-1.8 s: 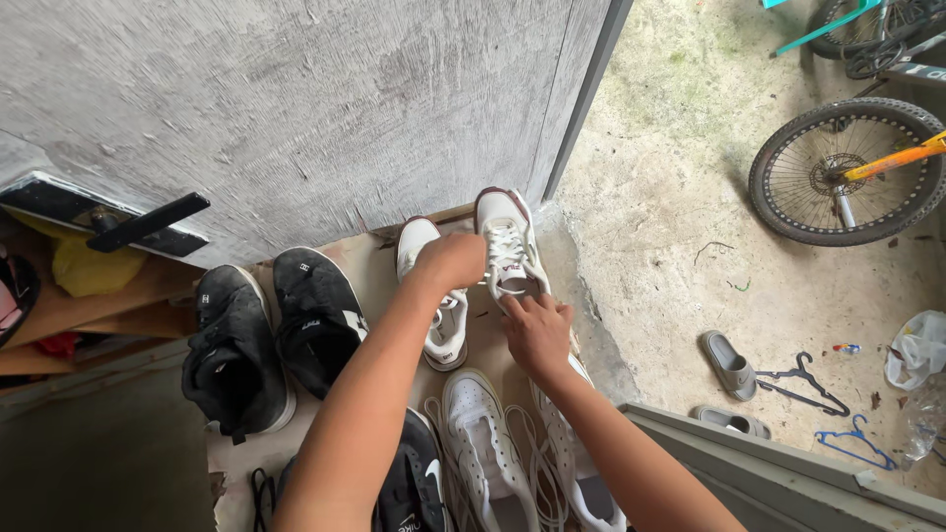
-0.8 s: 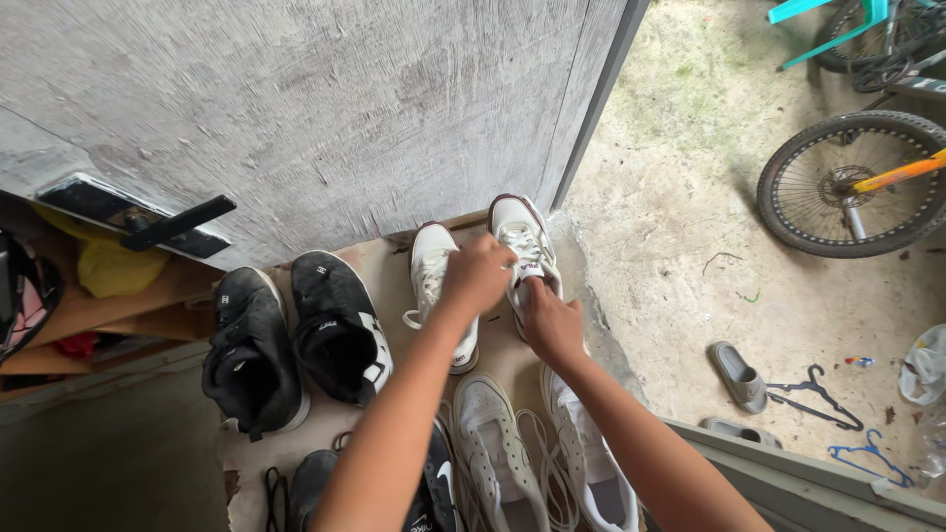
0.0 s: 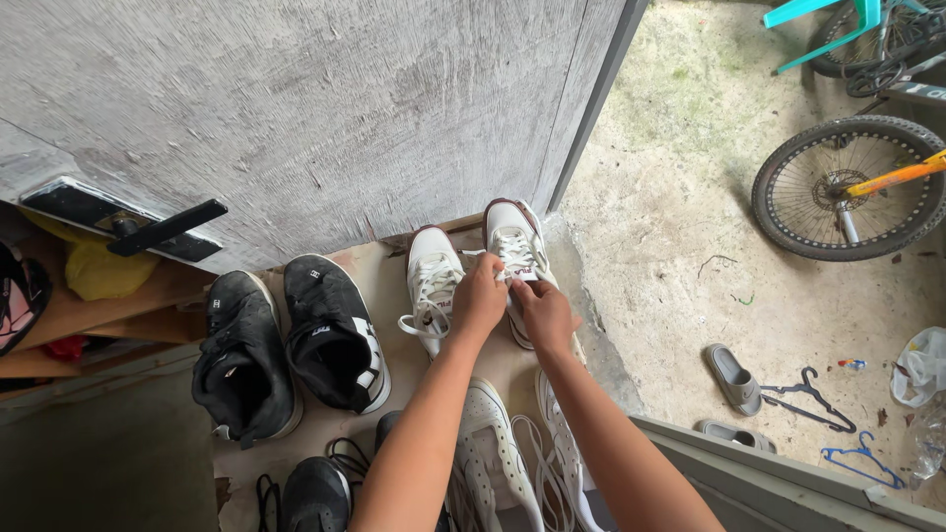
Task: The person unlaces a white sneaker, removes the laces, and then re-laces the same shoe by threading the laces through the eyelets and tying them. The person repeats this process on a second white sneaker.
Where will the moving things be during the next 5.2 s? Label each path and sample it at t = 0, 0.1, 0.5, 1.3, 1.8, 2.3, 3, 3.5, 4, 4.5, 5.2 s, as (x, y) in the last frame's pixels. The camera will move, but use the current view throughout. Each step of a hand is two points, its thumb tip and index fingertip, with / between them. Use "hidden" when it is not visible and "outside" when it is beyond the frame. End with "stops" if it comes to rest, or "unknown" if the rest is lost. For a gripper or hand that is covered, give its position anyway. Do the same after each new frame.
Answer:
right hand: (519, 282)/(522, 290) (518, 281)/(522, 292) (521, 284)/(527, 292) (509, 284)/(507, 276) (510, 282)/(516, 281) (537, 261)/(521, 259) (512, 275)/(517, 275) (519, 276)/(518, 275) (523, 285)/(531, 282) (563, 258)/(565, 267) (528, 278)/(528, 275)

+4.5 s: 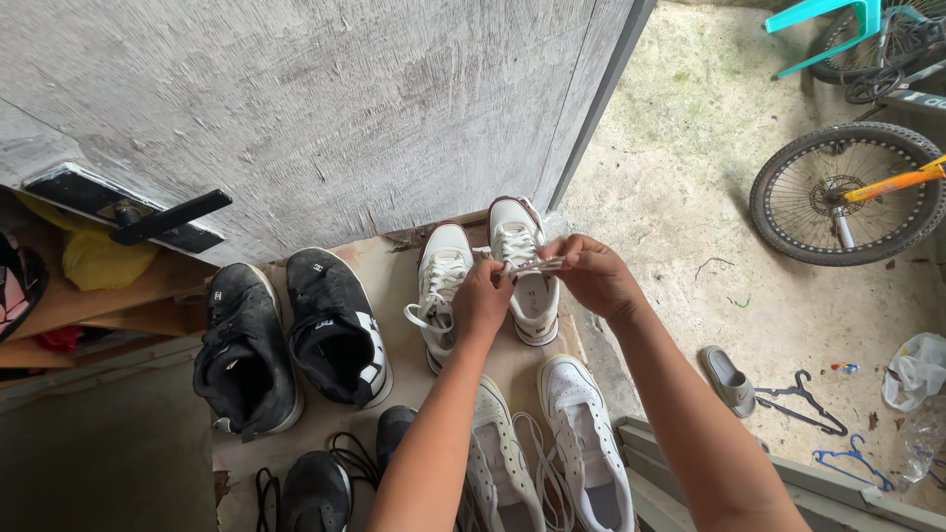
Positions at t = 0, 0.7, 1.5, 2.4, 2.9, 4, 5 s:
white shoelace: (522, 259) (515, 253) (517, 256) (523, 240) (526, 243) (526, 249) (528, 255)
left hand: (503, 277)/(498, 270) (504, 279)/(498, 276) (503, 280)/(500, 279) (532, 276)/(536, 264) (548, 274)/(545, 268) (555, 278)/(550, 282) (542, 296)/(544, 299)
right hand: (573, 259)/(575, 268) (535, 278)/(535, 275) (538, 278)/(538, 276) (546, 271)/(563, 255) (555, 262)/(558, 268) stops

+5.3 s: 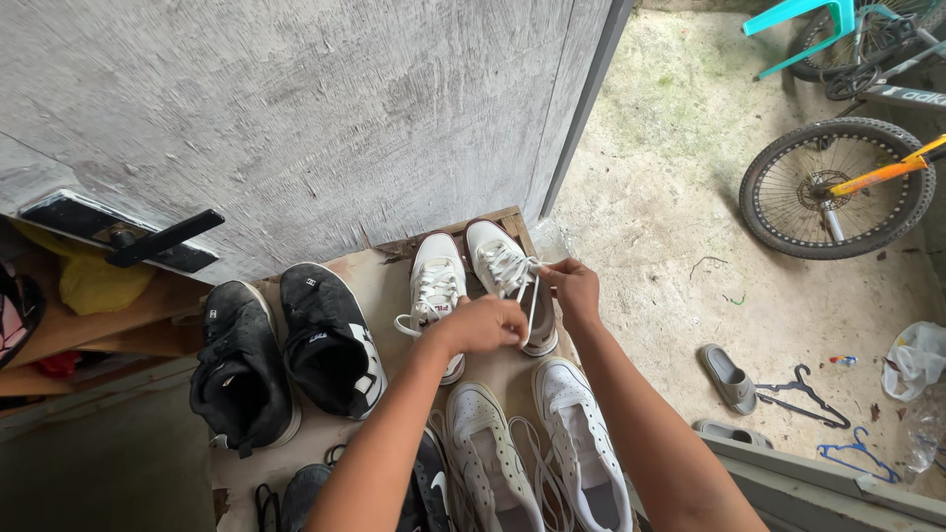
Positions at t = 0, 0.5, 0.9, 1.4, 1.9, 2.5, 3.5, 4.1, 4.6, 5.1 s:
white sneaker with maroon trim: (511, 285) (512, 287) (528, 267) (539, 264) (540, 265) (534, 264) (518, 255) (514, 263) (515, 274) (517, 278)
white shoelace: (511, 270) (516, 273) (530, 263) (538, 244) (542, 246) (523, 260) (515, 236) (513, 243) (512, 250) (516, 253)
left hand: (514, 341)/(517, 341) (532, 317)/(533, 319) (530, 386)/(527, 381) (527, 270)/(519, 252) (530, 280)/(528, 261) (429, 256)/(440, 277) (502, 263)/(488, 266) (493, 264)/(491, 271) (495, 270)/(488, 281) (491, 270)/(484, 278)
right hand: (543, 268)/(544, 271) (545, 272)/(550, 267) (565, 263)/(570, 265) (562, 269)/(566, 268) (561, 266)/(565, 256) (555, 272)/(542, 259) (540, 268)/(527, 258) (536, 261)/(536, 259) (606, 219)/(572, 229) (549, 246)/(548, 246)

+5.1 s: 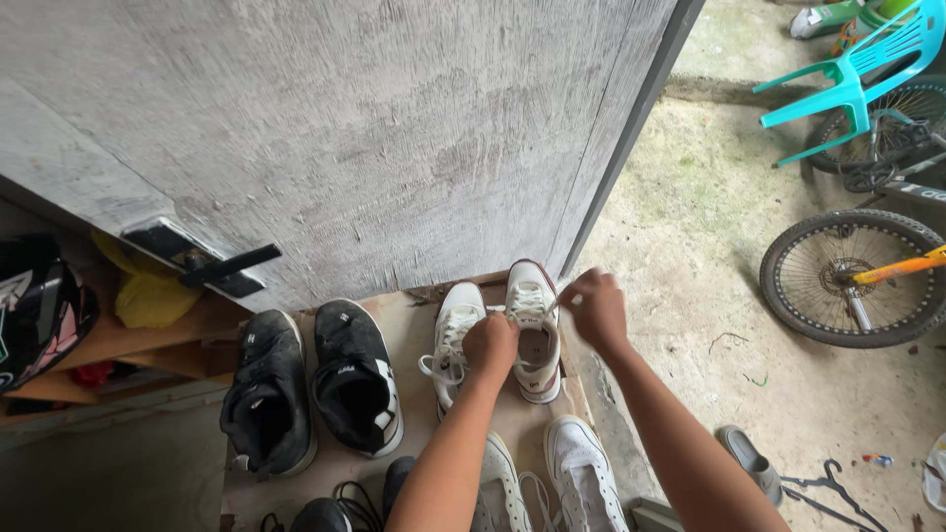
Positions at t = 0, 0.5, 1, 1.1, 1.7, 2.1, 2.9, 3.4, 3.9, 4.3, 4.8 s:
white sneaker with maroon trim: (534, 328) (532, 326) (532, 326) (532, 324) (534, 326) (536, 329) (528, 335) (529, 329) (534, 310) (530, 311) (547, 313)
white shoelace: (534, 304) (533, 305) (529, 302) (529, 300) (523, 307) (502, 308) (514, 300) (507, 298) (542, 299) (525, 298) (551, 299)
left hand: (509, 319)/(502, 326) (504, 321)/(500, 326) (514, 321)/(519, 311) (516, 319)/(520, 310) (481, 282)/(483, 281) (391, 256)/(365, 248) (505, 337)/(501, 331) (509, 330)/(504, 325) (510, 333)/(506, 325) (514, 335)/(504, 318) (520, 336)/(516, 329)
right hand: (566, 301)/(565, 301) (568, 292)/(590, 257) (548, 335)/(542, 310) (548, 334)/(544, 309) (543, 340)/(550, 313) (542, 343)/(548, 315) (538, 296)/(541, 296) (522, 314)/(521, 306) (626, 269)/(626, 268) (534, 318)/(528, 300) (582, 283)/(584, 287)

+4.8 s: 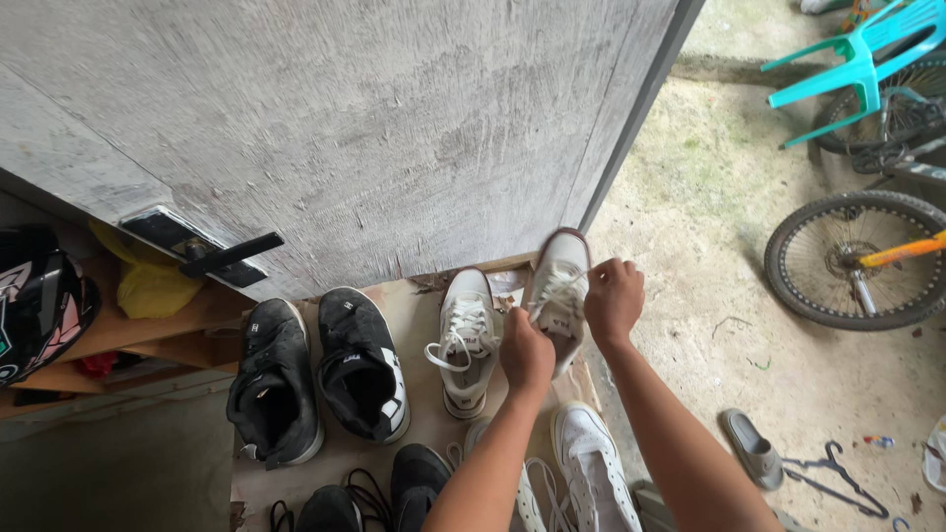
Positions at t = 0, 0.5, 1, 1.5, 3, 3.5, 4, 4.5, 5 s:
white sneaker with maroon trim: (559, 301) (550, 298) (554, 300) (550, 305) stops
white shoelace: (562, 287) (549, 280) (552, 282) (547, 289) (536, 295) (535, 291) (543, 282) stops
left hand: (530, 325)/(527, 317) (533, 329)/(530, 309) (533, 332)/(537, 320) (535, 329)/(533, 311) (471, 277)/(479, 275) (463, 285)/(468, 266) (551, 304)/(554, 302) (552, 305)/(549, 309) (540, 293)/(541, 297)
right hand: (595, 271)/(596, 275) (541, 308)/(544, 303) (538, 312)/(542, 307) (553, 307)/(552, 307) (566, 318)/(576, 314) (566, 314)/(574, 302) (570, 316)/(570, 310) stops

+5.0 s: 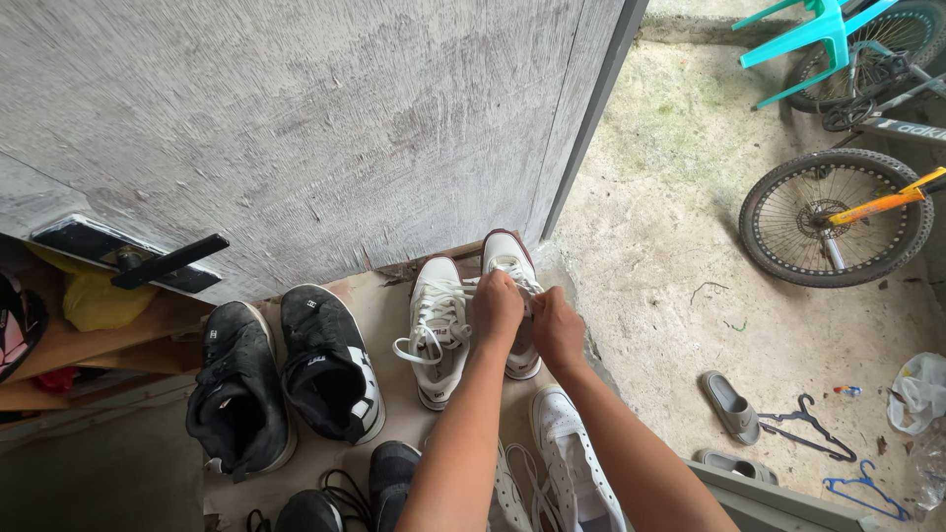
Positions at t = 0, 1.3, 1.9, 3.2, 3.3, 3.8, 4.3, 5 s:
white shoelace: (511, 273) (471, 277) (476, 273) (500, 280) (484, 271) (506, 279) (496, 282) (501, 275)
left hand: (508, 280)/(509, 283) (489, 303)/(483, 307) (486, 303)/(483, 303) (478, 301)/(476, 305) (482, 303)/(479, 307) (477, 300)/(475, 300) (486, 303)/(483, 301) (491, 287)/(497, 284)
right hand: (534, 300)/(543, 301) (495, 290)/(503, 290) (497, 286)/(492, 280) (533, 241)/(522, 222) (503, 267)/(482, 259) (541, 235)/(540, 239) (499, 285)/(499, 275) (508, 287)/(509, 284)

